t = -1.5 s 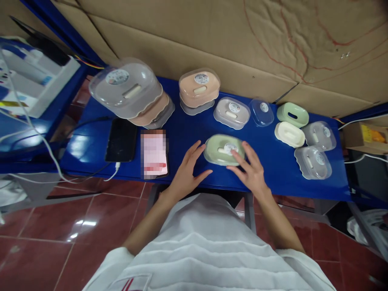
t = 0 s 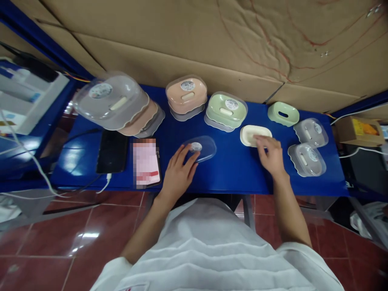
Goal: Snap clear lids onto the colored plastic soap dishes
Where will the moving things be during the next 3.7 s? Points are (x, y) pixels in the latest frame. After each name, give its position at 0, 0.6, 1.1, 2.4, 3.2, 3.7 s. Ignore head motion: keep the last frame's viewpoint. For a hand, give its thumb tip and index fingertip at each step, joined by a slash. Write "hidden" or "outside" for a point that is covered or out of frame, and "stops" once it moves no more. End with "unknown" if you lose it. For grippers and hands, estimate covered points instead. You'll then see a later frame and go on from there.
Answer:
clear lid with sticker: (199, 150) (186, 142) (186, 142) (210, 155) (207, 154) (207, 154)
green soap dish tray: (283, 114) (252, 139) (225, 155) (209, 157) (206, 155) (206, 155)
cream soap dish base: (255, 136) (239, 148) hidden hidden hidden hidden
left hand: (196, 164)/(201, 153) (208, 166)/(218, 157) (211, 173)/(220, 163) (200, 170)/(209, 160) (200, 170)/(204, 160) (200, 170)/(202, 162)
right hand: (261, 140)/(257, 133) (253, 148)/(252, 138) (222, 173)/(216, 161) (219, 171)/(226, 150) (218, 169)/(215, 151) (217, 168)/(213, 151)

